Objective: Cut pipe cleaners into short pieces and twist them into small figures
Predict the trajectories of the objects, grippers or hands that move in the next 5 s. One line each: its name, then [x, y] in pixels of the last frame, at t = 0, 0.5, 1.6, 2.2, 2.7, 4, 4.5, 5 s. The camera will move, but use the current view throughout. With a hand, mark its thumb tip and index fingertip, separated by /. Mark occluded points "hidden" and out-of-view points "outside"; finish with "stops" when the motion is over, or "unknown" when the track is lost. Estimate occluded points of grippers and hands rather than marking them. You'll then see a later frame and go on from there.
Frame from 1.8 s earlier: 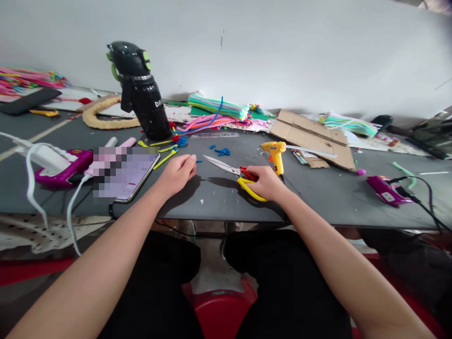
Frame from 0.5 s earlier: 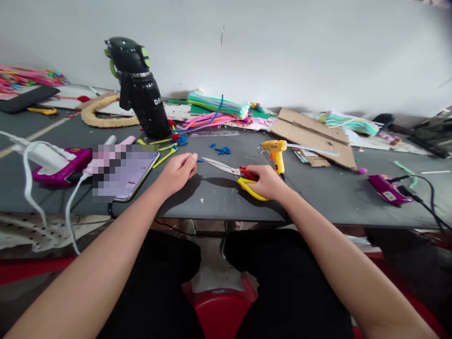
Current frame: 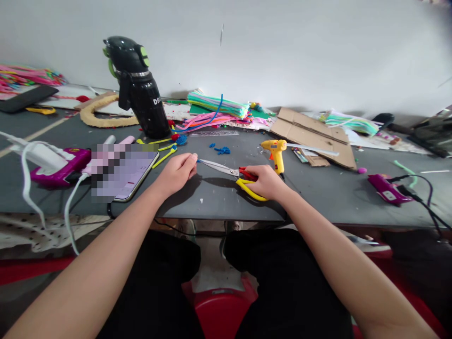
short blue pipe cleaner piece: [199, 161] [200, 161] [198, 161] [199, 162] [200, 162] [199, 161] [90, 200] [106, 197]
left hand: [198, 156]/[191, 174] [197, 156]/[191, 174] [196, 157]/[189, 173] [198, 158]/[190, 173] [198, 157]/[190, 174] [196, 156]/[190, 174] [85, 199]/[94, 213] [97, 195]/[108, 211]

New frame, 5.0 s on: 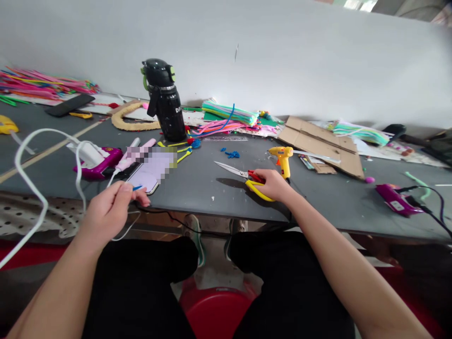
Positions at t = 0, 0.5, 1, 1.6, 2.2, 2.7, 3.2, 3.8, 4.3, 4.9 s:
scissors with yellow and red handles: [245, 175] [244, 174] [245, 175] [246, 176] [246, 177] [247, 175] [246, 176] [246, 177] [249, 168] [255, 164]
short blue pipe cleaner piece: [137, 188] [138, 186] [135, 182] [213, 165] [214, 167] hidden hidden hidden hidden [173, 174]
left hand: [131, 186]/[137, 200] [133, 184]/[139, 198] [132, 178]/[134, 196] [212, 163]/[204, 175] [212, 163]/[204, 176] [177, 168]/[175, 173] [139, 165]/[140, 168] [136, 184]/[126, 172] [190, 165]/[193, 160] [221, 150]/[223, 151]

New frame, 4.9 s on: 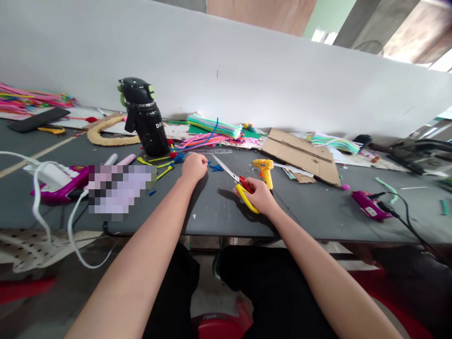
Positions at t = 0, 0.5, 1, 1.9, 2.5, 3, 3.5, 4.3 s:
scissors with yellow and red handles: [237, 179] [237, 180] [232, 187] [229, 194] stops
short blue pipe cleaner piece: hidden hidden [189, 191] [191, 182] [194, 182] stops
left hand: [205, 164]/[207, 165] [200, 163]/[202, 164] [188, 191]/[187, 191] [188, 178]/[187, 186] [191, 181]/[190, 187] stops
right hand: [233, 192]/[245, 193] [234, 193]/[245, 194] [234, 200]/[246, 199] [235, 204]/[239, 201] [237, 203]/[239, 201] stops

